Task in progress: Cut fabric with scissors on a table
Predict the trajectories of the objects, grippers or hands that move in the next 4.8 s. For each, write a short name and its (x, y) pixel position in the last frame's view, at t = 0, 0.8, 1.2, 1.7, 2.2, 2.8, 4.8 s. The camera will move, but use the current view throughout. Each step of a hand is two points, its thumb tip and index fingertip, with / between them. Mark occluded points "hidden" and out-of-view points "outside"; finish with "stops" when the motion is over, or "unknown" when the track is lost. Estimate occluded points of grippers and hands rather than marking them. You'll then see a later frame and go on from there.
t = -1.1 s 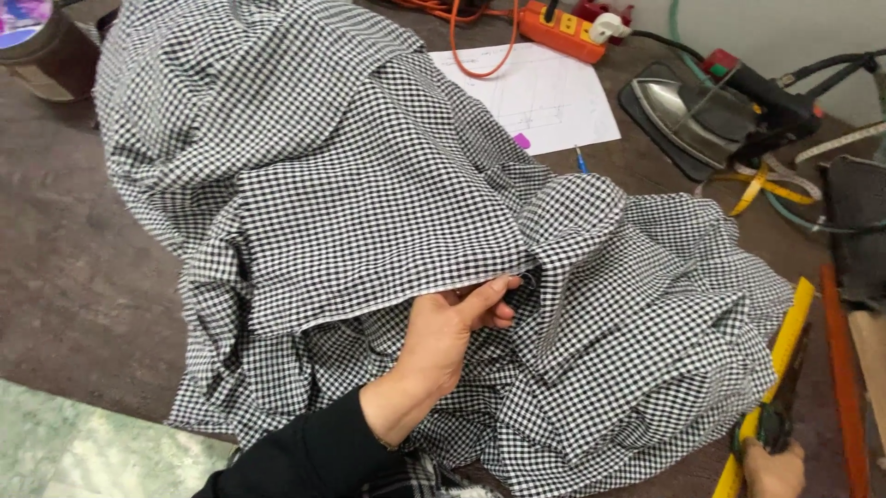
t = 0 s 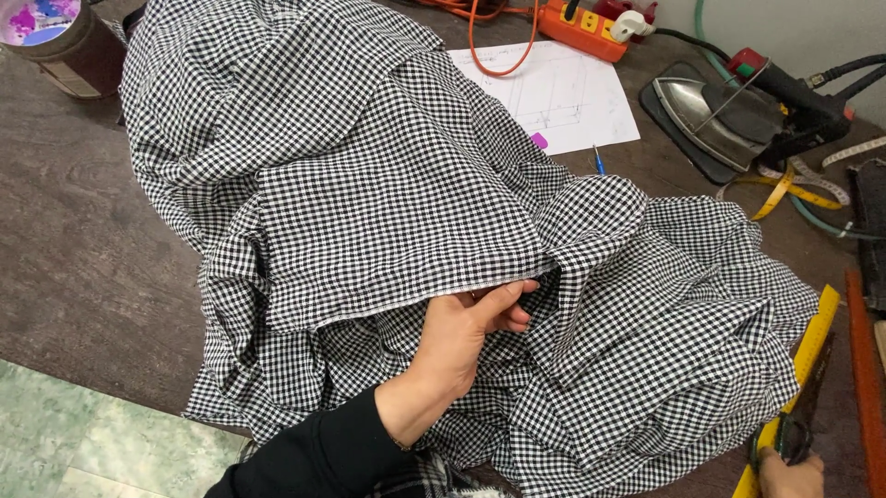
black-and-white checkered garment: (460, 246) (451, 248) (448, 249) (450, 248) (470, 252) (457, 257) (438, 286)
large green-handled scissors: (803, 408) (800, 414) (805, 414) outside (659, 305) (594, 280) (626, 422)
left hand: (516, 288)/(527, 284) (518, 286)/(528, 290) (511, 285)/(527, 292) (516, 276)/(532, 288) (520, 304)/(513, 335) (501, 301)/(480, 319) (448, 349)/(451, 343)
right hand: (768, 449)/(811, 468) (768, 455)/(805, 466) (774, 457)/(812, 469) (798, 410)/(779, 439) (611, 368)/(611, 315) (559, 343)/(568, 317) (664, 436)/outside

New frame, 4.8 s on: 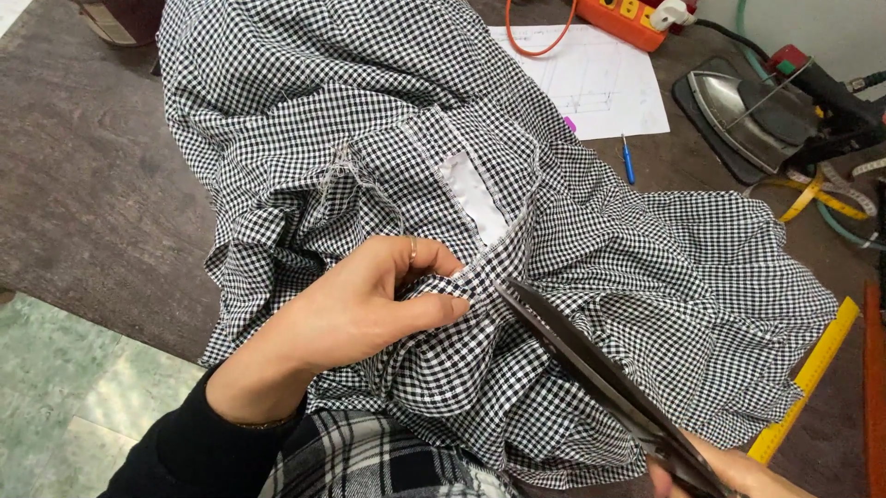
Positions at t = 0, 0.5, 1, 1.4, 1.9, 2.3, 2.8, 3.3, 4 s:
large green-handled scissors: (630, 408) (610, 409) stops
left hand: (469, 308)/(472, 303) (469, 305)/(467, 294) (470, 303)/(463, 293) (469, 296)/(462, 299) (471, 290)/(460, 301) stops
right hand: (667, 425)/(654, 491) (647, 423)/(641, 485) (636, 456)/(638, 496) (642, 454)/(638, 492) (640, 478)/(634, 491) (643, 472)/(635, 492) (633, 435)/(634, 490) (640, 453)/(633, 493) (640, 487)/(638, 481)

